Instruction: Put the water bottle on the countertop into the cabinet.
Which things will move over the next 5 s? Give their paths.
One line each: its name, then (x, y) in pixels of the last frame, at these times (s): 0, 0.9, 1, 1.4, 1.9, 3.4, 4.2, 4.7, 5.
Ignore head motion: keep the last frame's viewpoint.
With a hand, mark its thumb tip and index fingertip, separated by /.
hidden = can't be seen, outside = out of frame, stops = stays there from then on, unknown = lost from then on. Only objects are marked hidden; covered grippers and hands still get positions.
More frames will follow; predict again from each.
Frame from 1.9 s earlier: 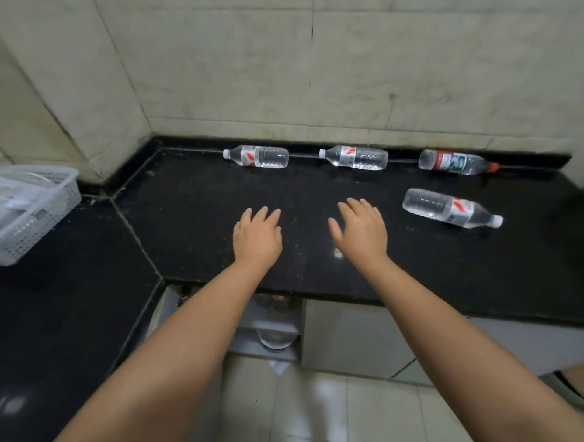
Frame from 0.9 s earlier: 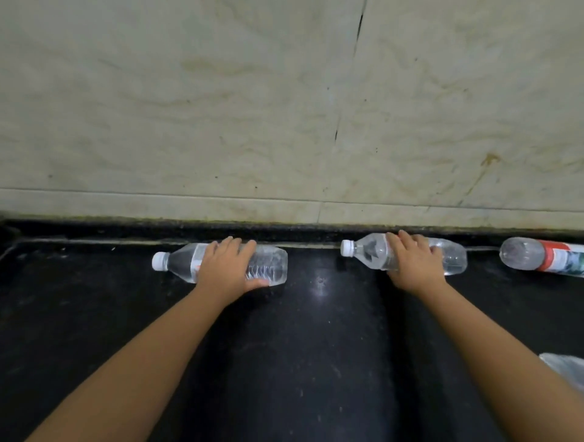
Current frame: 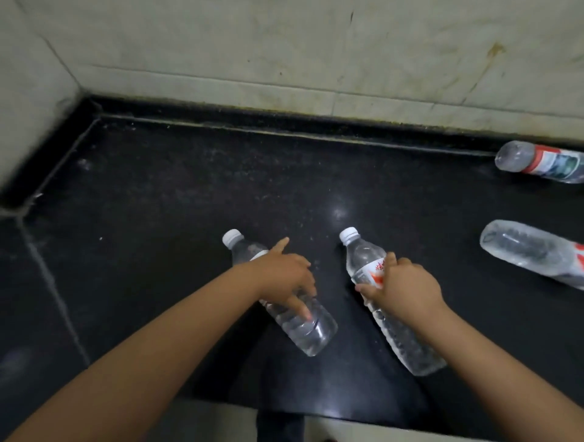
clear water bottle with white cap: (282, 293) (291, 340) (294, 362) (284, 417) outside (212, 382) (218, 392) (221, 404) (205, 403)
clear water bottle with white cap: (391, 303) (413, 352) (412, 353) (417, 405) outside (254, 391) (257, 405) (256, 414) (249, 413)
left hand: (311, 314)/(307, 295) (319, 346)/(278, 292) (316, 372)/(283, 316) (301, 395)/(273, 349) outside (230, 372)/(192, 362) (238, 379)/(199, 368) (235, 385)/(202, 370) (218, 383)/(185, 374)
right hand: (352, 280)/(387, 253) (373, 325)/(393, 275) (371, 332)/(393, 277) (381, 382)/(400, 320) outside (252, 379)/(269, 356) (255, 389)/(267, 364) (255, 393)/(263, 365) (245, 388)/(255, 366)

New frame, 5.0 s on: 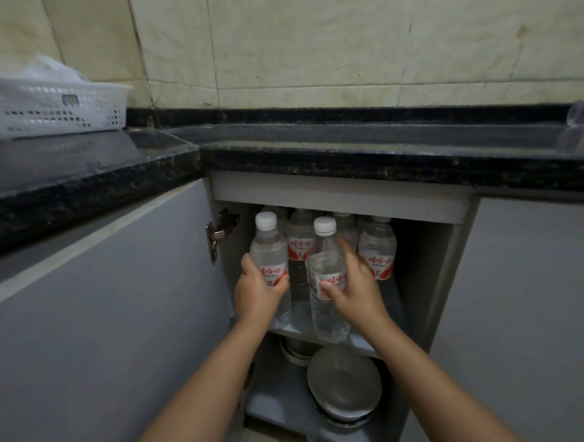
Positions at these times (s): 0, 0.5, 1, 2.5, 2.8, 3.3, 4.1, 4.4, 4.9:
clear water bottle with white cap: (271, 272) (269, 257) (264, 258) (266, 244) (262, 237) stops
clear water bottle with white cap: (328, 281) (306, 265) (299, 264) (295, 248) stops
clear water bottle with white cap: outside outside outside outside outside outside outside outside (561, 150)
water bottle with red cap: (576, 115) (576, 115) (576, 115) (576, 115) (576, 115) (576, 115) (576, 115) (576, 115) outside
left hand: (285, 275)/(252, 252) (280, 267)/(252, 242) (273, 283)/(244, 260) (261, 282)/(261, 255) (274, 315)/(280, 295) outside outside outside outside
right hand: (319, 279)/(338, 234) (297, 276)/(321, 241) (292, 308)/(309, 294) (295, 294)/(294, 258) (319, 316)/(326, 291) outside outside outside outside

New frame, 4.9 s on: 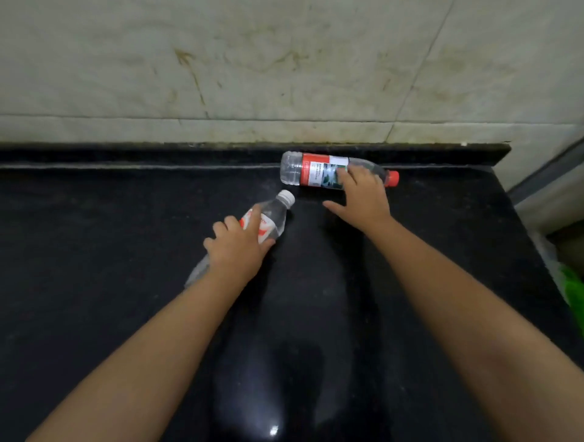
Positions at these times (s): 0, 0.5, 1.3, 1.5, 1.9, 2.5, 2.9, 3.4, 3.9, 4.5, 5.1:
clear water bottle with white cap: (242, 242) (224, 237) (260, 316) (255, 327) outside outside outside outside outside outside outside
water bottle with red cap: (337, 172) (343, 221) (360, 305) (355, 330) (240, 427) outside outside (88, 403) (86, 375) (82, 372) (83, 371)
left hand: (272, 233)/(251, 200) (254, 233)/(233, 195) (282, 338)/(264, 284) (272, 352)/(249, 300) outside outside outside outside outside outside outside
right hand: (325, 200)/(339, 166) (350, 224)/(334, 195) (351, 299)/(373, 258) (337, 330)/(349, 279) outside outside outside outside outside outside outside

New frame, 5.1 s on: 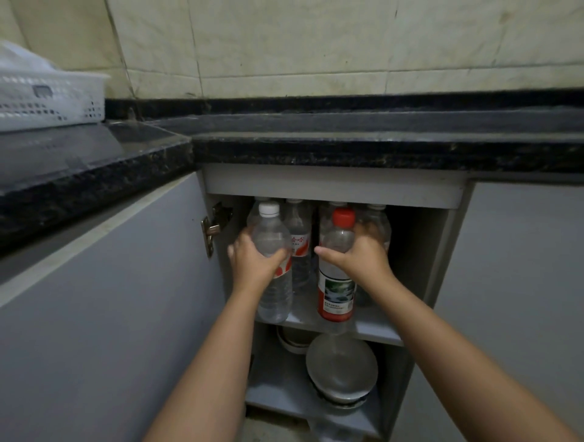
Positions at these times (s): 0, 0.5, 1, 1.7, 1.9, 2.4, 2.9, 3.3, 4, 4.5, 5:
clear water bottle with white cap: (272, 264) (282, 262) (282, 262) (286, 263) (278, 263) (256, 253) (251, 256) (244, 257) (245, 251) (252, 245) (244, 234)
water bottle with red cap: (339, 272) (342, 272) (337, 275) (331, 272) (331, 270) (292, 259) (286, 259) (278, 260) (279, 256) (283, 250) (283, 241)
left hand: (284, 248)/(249, 227) (286, 259)/(259, 233) (286, 257)/(254, 243) (302, 246)/(269, 223) (288, 246)/(262, 229) (270, 247)/(234, 221) (258, 291)/(246, 288) (254, 296)/(240, 292) (256, 295)/(241, 272) (267, 294)/(253, 270) (277, 329)/(279, 313)
right hand: (313, 247)/(338, 235) (319, 256)/(341, 228) (323, 265)/(327, 230) (324, 253)/(330, 224) (319, 247)/(330, 222) (276, 242)/(297, 217) (283, 302)/(297, 276) (275, 302)/(291, 281) (275, 297)/(293, 270) (280, 288)/(299, 263) (311, 321)/(318, 304)

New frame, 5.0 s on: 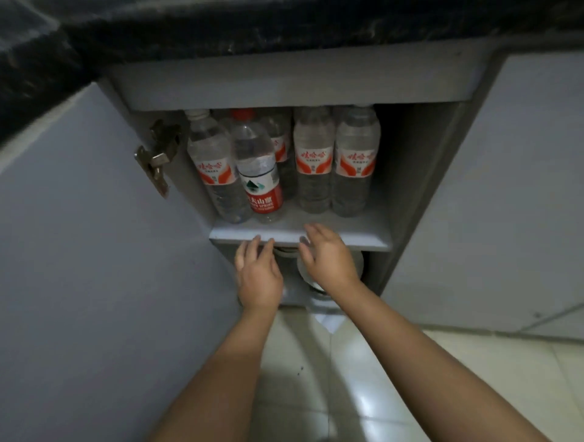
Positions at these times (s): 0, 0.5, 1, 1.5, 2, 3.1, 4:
left hand: (266, 258)/(267, 241) outside unknown
right hand: (301, 247)/(307, 229) outside unknown

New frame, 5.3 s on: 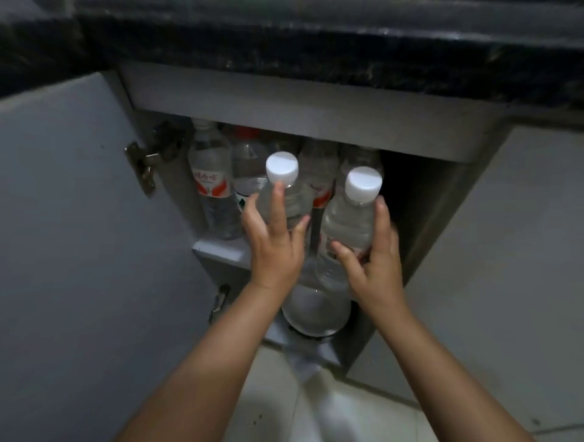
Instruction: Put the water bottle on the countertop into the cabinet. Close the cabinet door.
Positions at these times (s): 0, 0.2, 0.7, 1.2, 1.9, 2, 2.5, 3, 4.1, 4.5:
clear water bottle with white cap: (284, 221) (289, 214) (293, 214) (287, 199) (294, 212) (294, 209) (299, 205) (305, 197) (280, 151) (280, 151)
clear water bottle with white cap: (348, 235) (342, 230) (344, 230) (342, 215) (338, 224) (344, 223) (343, 218) (346, 209) (333, 153) (333, 153)
gray cabinet door: (91, 264) (91, 264) (91, 264) (91, 264) (91, 264) (91, 264) (91, 264) (91, 264) (17, 238) outside
left hand: (305, 209)/(282, 159) (308, 207)/(271, 166) (306, 206)/(282, 170) (299, 188)/(271, 155) (310, 182)/(289, 154) (306, 197)/(284, 156) (300, 241)/(273, 189) (306, 229)/(279, 182) outside unknown
right hand: (334, 243)/(377, 193) (333, 229)/(365, 187) (330, 227)/(361, 189) (339, 219)/(372, 163) (317, 209)/(360, 161) (320, 218)/(370, 169) (320, 255)/(363, 211) (325, 242)/(365, 202) (204, 255)/(217, 223) outside

